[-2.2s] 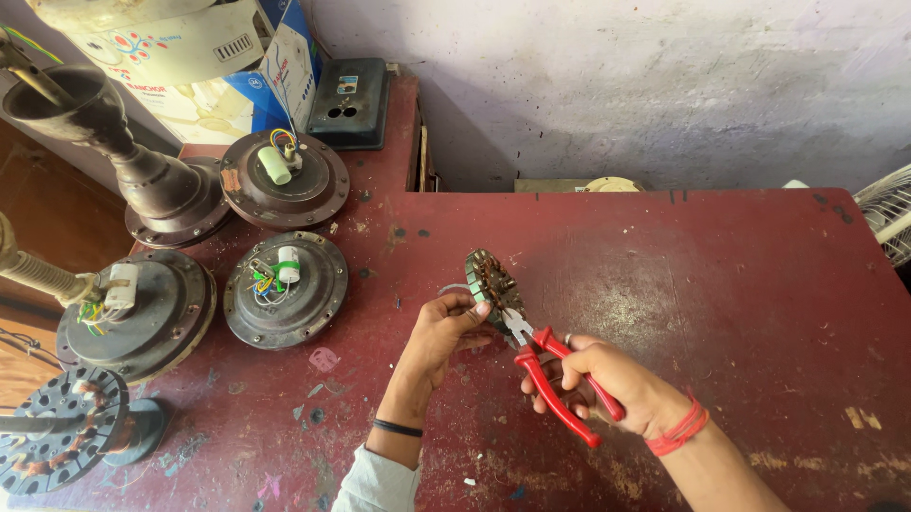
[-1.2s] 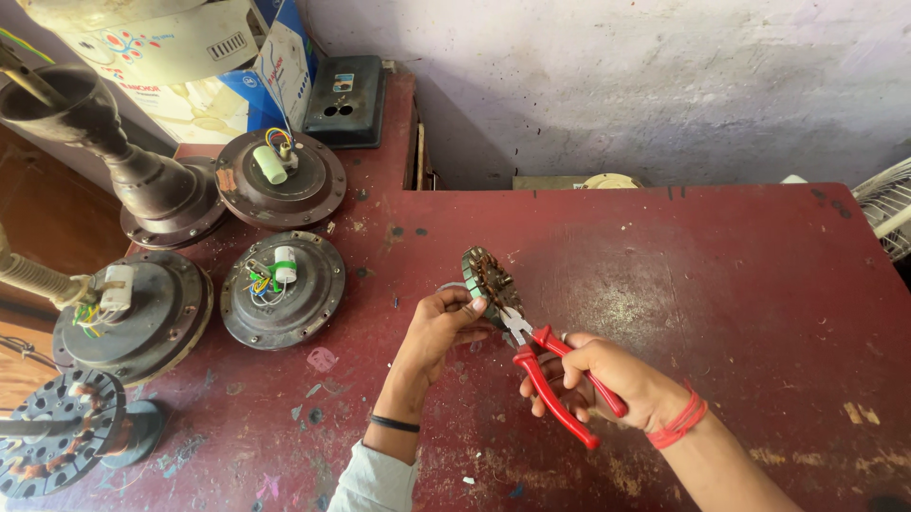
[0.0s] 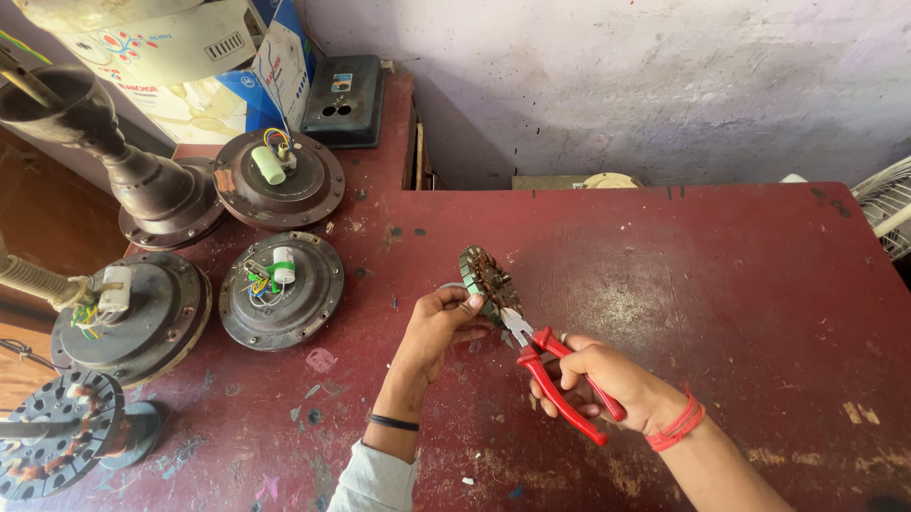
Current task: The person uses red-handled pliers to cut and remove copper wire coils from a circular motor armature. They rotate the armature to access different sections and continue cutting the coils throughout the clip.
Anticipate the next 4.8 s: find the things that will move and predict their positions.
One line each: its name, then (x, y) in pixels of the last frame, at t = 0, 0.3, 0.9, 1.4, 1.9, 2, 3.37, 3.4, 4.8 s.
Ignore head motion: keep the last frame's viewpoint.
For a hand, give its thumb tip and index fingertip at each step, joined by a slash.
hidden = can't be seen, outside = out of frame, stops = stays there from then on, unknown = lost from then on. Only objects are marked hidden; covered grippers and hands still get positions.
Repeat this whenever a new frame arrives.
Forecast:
circular motor armature with copper coils: (490, 283) (492, 286) (491, 287) (490, 288) (490, 288) (491, 288) (491, 292) (489, 292) (470, 302)
red-handled cutting pliers: (551, 364) (575, 341) hidden hidden hidden hidden (566, 348) (566, 348) (592, 356)
left hand: (478, 296)/(482, 298) (481, 299)/(484, 301) (484, 306)/(487, 307) (484, 306)/(487, 307) (484, 308)/(488, 307) (486, 316)/(487, 309) (511, 312)/(481, 319) (507, 312)/(475, 319) (455, 306)/(467, 301)
right hand: (571, 380)/(539, 361) (574, 364)/(586, 342) (517, 331)/(522, 316) (514, 317)/(511, 300) (507, 318)/(509, 310) (505, 316)/(507, 308) (534, 282)/(533, 272) (536, 286)/(536, 274) (589, 356)/(574, 360)

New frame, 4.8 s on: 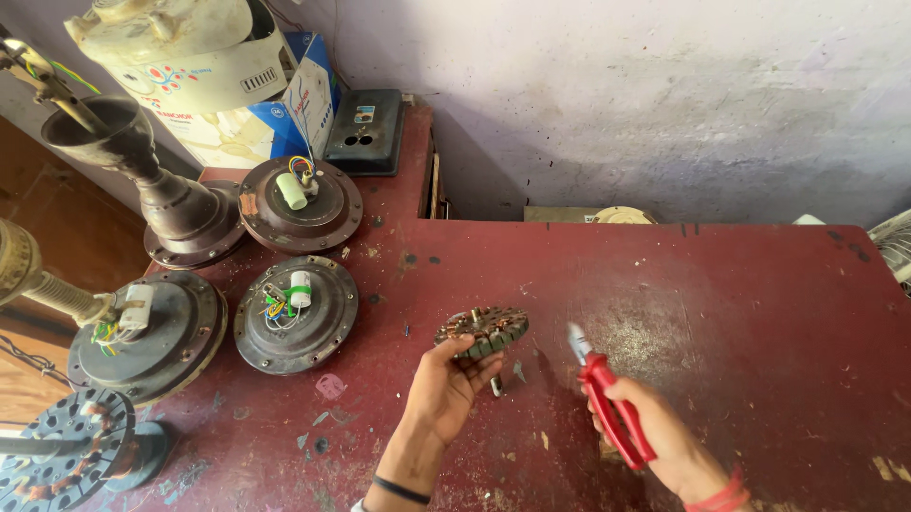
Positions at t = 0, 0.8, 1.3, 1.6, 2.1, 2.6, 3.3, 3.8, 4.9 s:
circular motor armature with copper coils: (483, 333) (483, 304) (495, 308) (500, 308) (514, 319) (502, 314) (505, 313) (493, 307) (508, 312)
red-handled cutting pliers: (605, 393) (541, 408) (551, 406) (556, 411) (558, 435) (549, 423) (550, 417) (552, 422) (540, 424)
left hand: (467, 337)/(479, 332) (481, 336)/(487, 326) (494, 341)/(501, 334) (497, 341)/(503, 333) (503, 342)/(513, 342) (485, 330)/(501, 331) (487, 331)/(504, 332) (473, 324)/(489, 320) (494, 333)/(507, 333)
right hand: (602, 393)/(586, 396) (561, 438)/(519, 416) (576, 430)/(530, 417) (574, 430)/(541, 416) (572, 443)/(549, 437) (561, 435)/(539, 429) (572, 439)/(532, 423) (575, 444)/(535, 413) (520, 402)/(519, 441)

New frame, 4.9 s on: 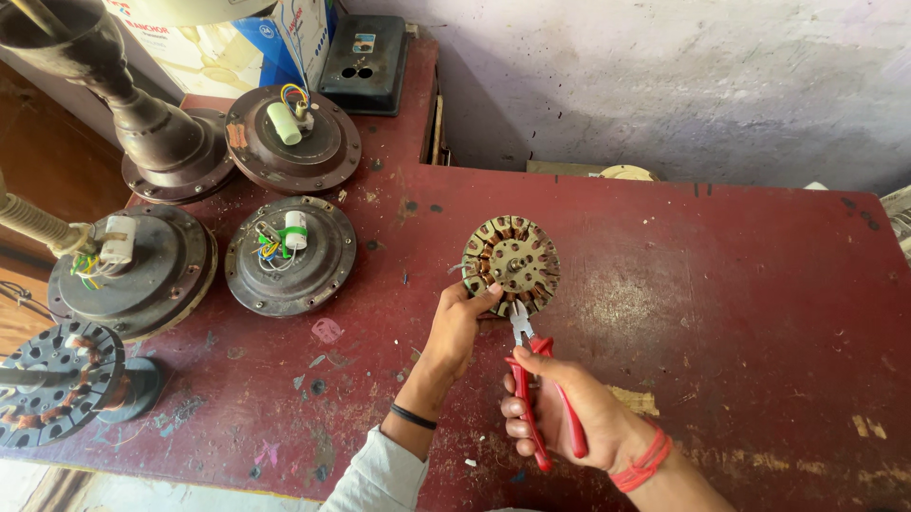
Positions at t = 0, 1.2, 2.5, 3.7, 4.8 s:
circular motor armature with copper coils: (511, 263) (534, 290) (537, 273) (531, 292) (532, 291)
red-handled cutting pliers: (538, 373) (589, 354) (607, 361) stops
left hand: (495, 284)/(508, 285) (529, 296)/(516, 315) (532, 316)/(544, 247) (544, 306)/(525, 285) (549, 311)/(521, 286)
right hand: (520, 352)/(515, 388) (587, 379)/(613, 353) (553, 288)/(553, 276) (545, 279)/(549, 277) (552, 286)/(577, 280)

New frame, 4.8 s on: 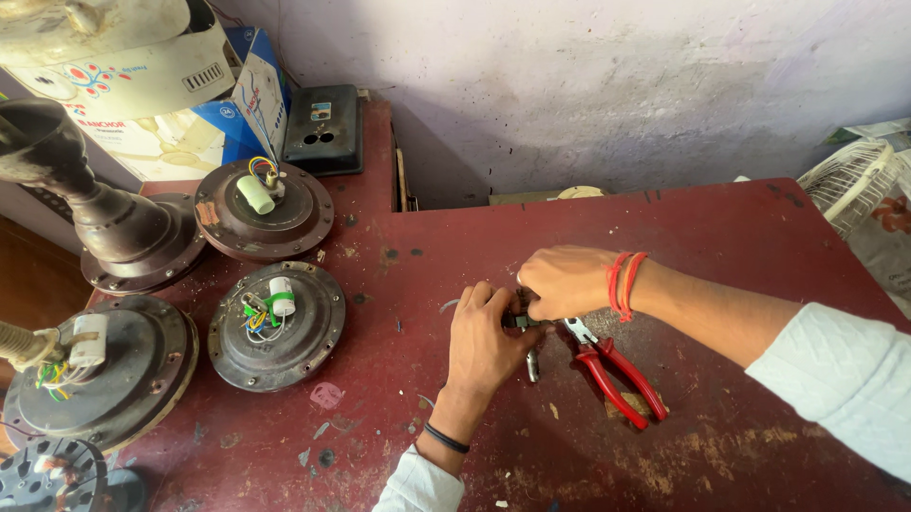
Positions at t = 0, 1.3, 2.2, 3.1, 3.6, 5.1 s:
left hand: (543, 332)/(512, 313) (537, 331)/(527, 304) (535, 330)/(532, 304) (534, 329)/(527, 302) (535, 327)/(528, 301) (540, 329)/(533, 298)
right hand: (540, 308)/(562, 298) (557, 311)/(549, 300) (550, 309)/(537, 299) (542, 315)/(537, 305) (555, 298)/(558, 302) (555, 335)/(565, 337)

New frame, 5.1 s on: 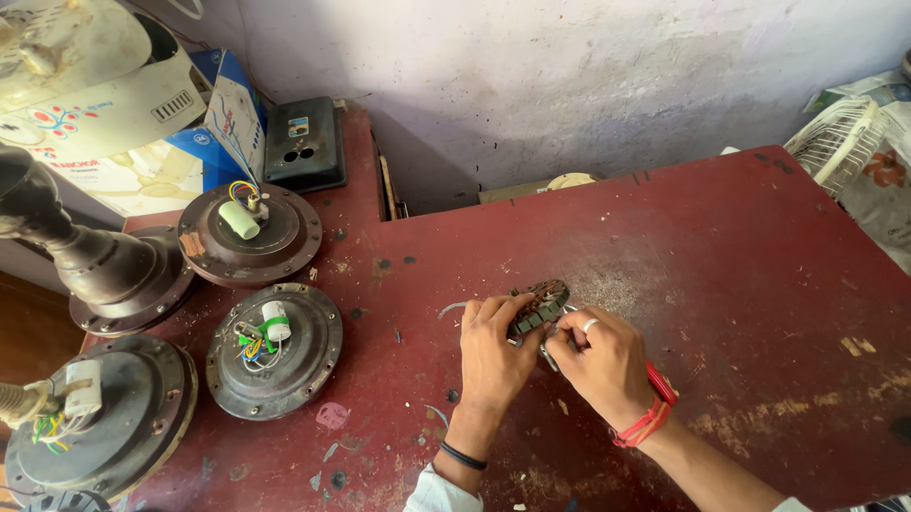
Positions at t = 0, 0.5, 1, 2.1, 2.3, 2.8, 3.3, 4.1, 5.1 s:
circular motor armature with copper coils: (537, 309) (535, 310) (531, 310) (530, 309) (531, 309) (530, 310) (529, 312) (510, 328) (504, 331)
left hand: (539, 327)/(529, 296) (533, 331)/(530, 296) (523, 332)/(529, 295) (521, 334)/(527, 296) (523, 334)/(527, 297) (517, 336)/(524, 299) (522, 337)/(519, 301) (491, 304)/(498, 299) (485, 309)/(499, 303)
right hand: (555, 331)/(565, 332) (571, 333)/(571, 337) (544, 326)/(540, 323) (545, 326)/(540, 330) (544, 328)/(541, 326) (544, 324)/(541, 328) (557, 331)/(554, 337) (535, 309)/(533, 286) (513, 311)/(509, 303)

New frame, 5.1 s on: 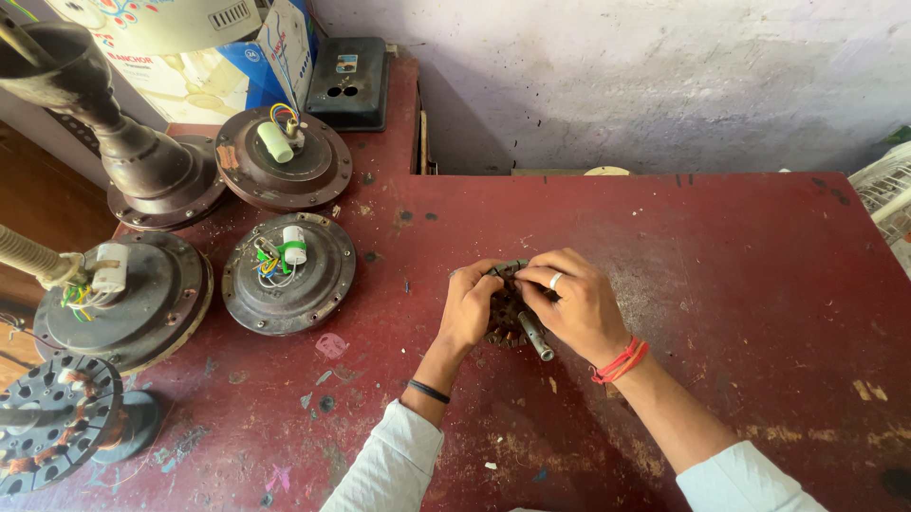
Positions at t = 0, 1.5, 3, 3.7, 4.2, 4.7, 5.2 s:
circular motor armature with copper coils: (511, 303) (521, 305) (474, 297) (462, 270) (468, 256) (474, 256) (476, 260)
red-handled cutting pliers: (628, 374) (628, 374) (591, 312) (570, 327) (506, 352) (506, 357) (509, 361)
left hand: (496, 278)/(511, 276) (507, 292)/(514, 284) (444, 308)/(432, 284) (445, 297)/(451, 285) (463, 291)/(459, 273) (471, 290)/(468, 272) (470, 295)/(471, 278)
right hand: (524, 284)/(522, 275) (555, 277)/(551, 277) (592, 354)/(555, 316) (578, 365)/(535, 327) (534, 378)/(503, 362) (540, 372)/(509, 361) (549, 371)/(509, 364)

